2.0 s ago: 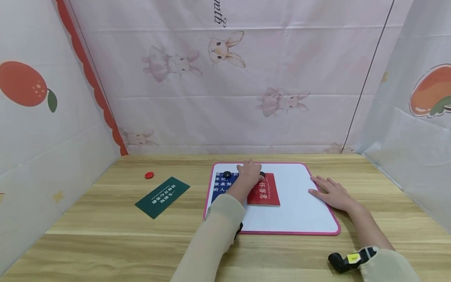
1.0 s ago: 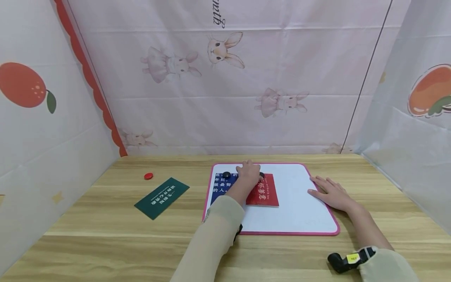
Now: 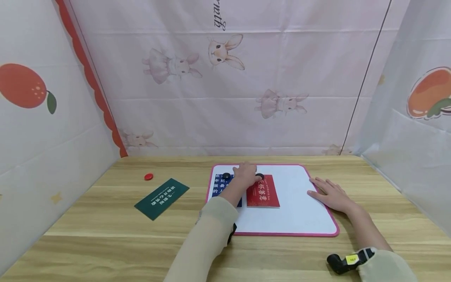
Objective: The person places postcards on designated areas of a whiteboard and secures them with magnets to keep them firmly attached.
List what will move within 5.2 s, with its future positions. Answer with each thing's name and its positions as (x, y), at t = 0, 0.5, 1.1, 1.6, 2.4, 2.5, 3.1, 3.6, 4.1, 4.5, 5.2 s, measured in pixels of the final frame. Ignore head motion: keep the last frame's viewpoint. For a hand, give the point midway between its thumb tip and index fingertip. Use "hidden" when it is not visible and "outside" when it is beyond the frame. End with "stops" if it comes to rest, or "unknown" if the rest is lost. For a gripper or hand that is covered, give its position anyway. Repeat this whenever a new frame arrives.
green postcard: (162, 198) (162, 198) (162, 198) (162, 198) (163, 198) (163, 198) (164, 199) (167, 200) (174, 195) (179, 191) (188, 183)
left hand: (255, 175) (239, 159) (209, 157) (178, 162) (160, 192) (159, 193) (154, 194) (152, 196) (160, 189) (165, 185) (174, 178)

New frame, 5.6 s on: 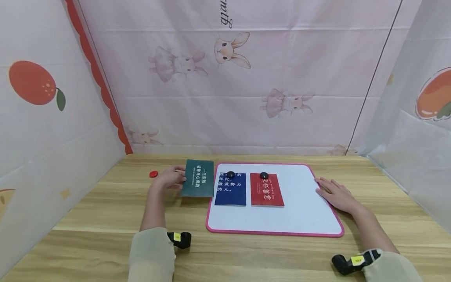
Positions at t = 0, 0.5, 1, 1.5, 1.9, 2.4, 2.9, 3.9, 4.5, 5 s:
green postcard: (198, 179) (203, 172) (208, 169) (218, 172) (226, 170) (237, 170) (246, 170) (266, 175) (279, 178) (286, 180)
left hand: (183, 173) (187, 168) (189, 166) (200, 167) (209, 167) (220, 166) (229, 167) (248, 170) (261, 173) (268, 176)

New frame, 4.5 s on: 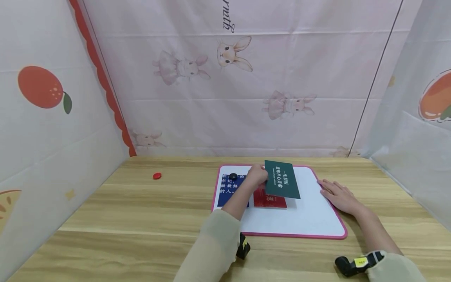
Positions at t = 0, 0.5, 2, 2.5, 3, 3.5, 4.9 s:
green postcard: (281, 179) (289, 181) (303, 189) stops
left hand: (263, 175) (271, 177) (281, 182) (282, 183) (283, 183) (284, 183) (276, 175)

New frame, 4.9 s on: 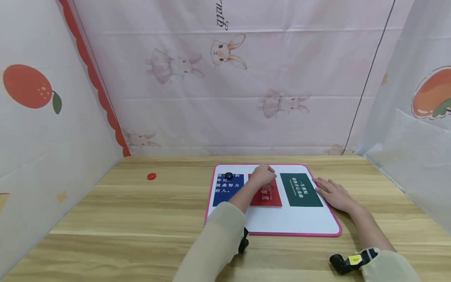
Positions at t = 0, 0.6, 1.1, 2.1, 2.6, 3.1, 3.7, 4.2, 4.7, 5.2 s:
red round magnet: (151, 176) (151, 176) (151, 176) (151, 176) (153, 175) (154, 174) (153, 174) (156, 170) (162, 168) (171, 166)
left hand: (272, 174) (230, 164) (203, 163) (168, 167) (155, 174) (150, 176) (151, 175) (154, 170) (159, 168) (168, 167)

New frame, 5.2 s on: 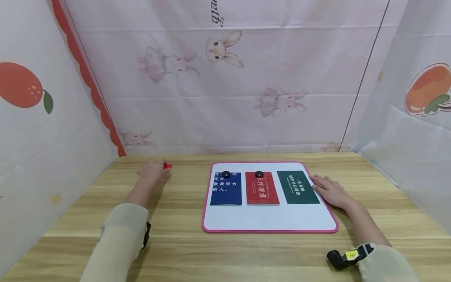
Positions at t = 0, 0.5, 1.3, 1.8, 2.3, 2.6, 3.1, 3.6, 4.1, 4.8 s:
red round magnet: (168, 166) (177, 165) (188, 164) (196, 164) (204, 161) (210, 158) (221, 155) (235, 157) (246, 158) (262, 162)
left hand: (164, 166) (174, 166) (185, 165) (193, 164) (202, 161) (208, 159) (219, 156) (232, 157) (244, 158) (258, 163)

